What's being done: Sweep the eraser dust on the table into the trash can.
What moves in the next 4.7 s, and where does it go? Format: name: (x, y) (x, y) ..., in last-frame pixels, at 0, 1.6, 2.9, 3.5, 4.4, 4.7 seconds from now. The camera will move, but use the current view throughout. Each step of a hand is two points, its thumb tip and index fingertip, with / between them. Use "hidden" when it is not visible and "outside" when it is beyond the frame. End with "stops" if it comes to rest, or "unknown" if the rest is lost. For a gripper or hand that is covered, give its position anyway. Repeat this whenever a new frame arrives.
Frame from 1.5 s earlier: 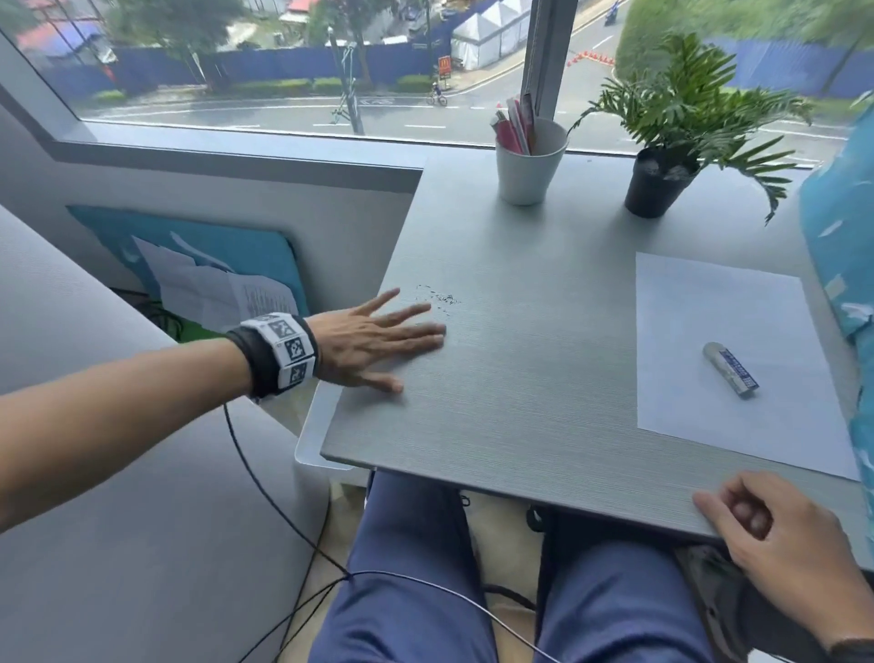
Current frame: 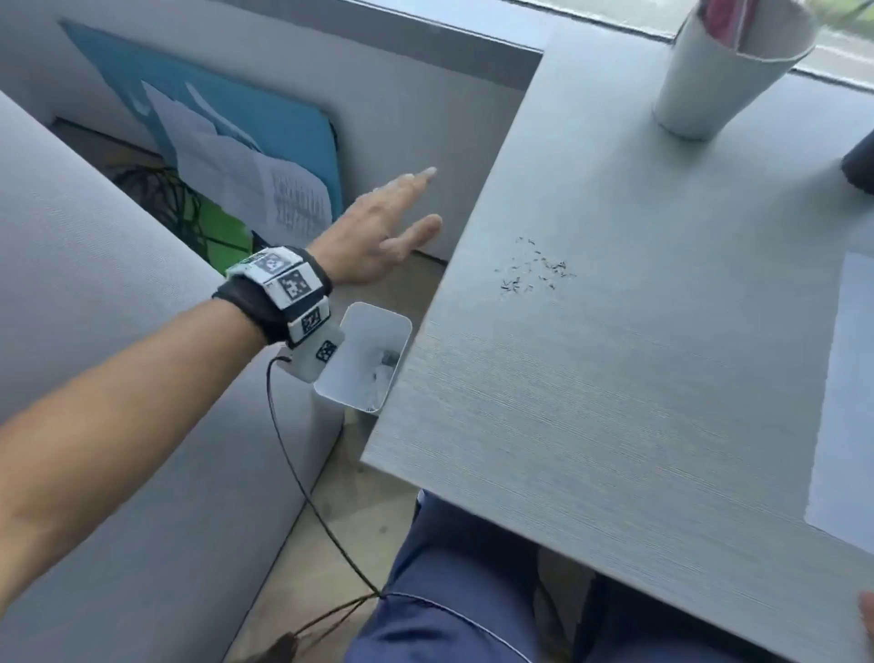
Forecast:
white plastic trash can: (365, 357) hidden (373, 298) (371, 299) (365, 332) (358, 339)

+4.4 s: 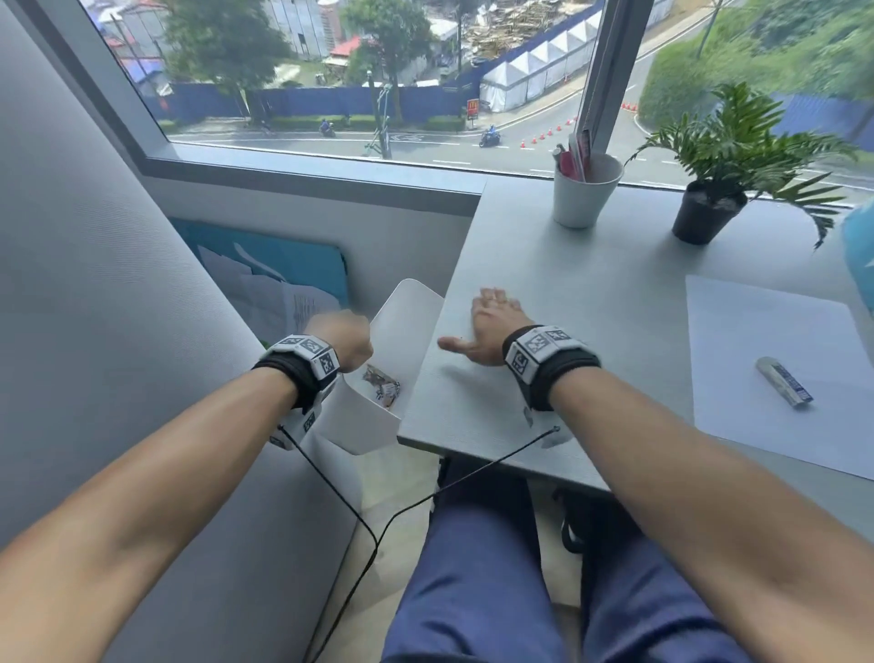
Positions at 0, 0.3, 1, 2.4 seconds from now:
right hand: (440, 338)/(486, 294) (378, 414)/(431, 345) (405, 339)/(458, 295) unknown

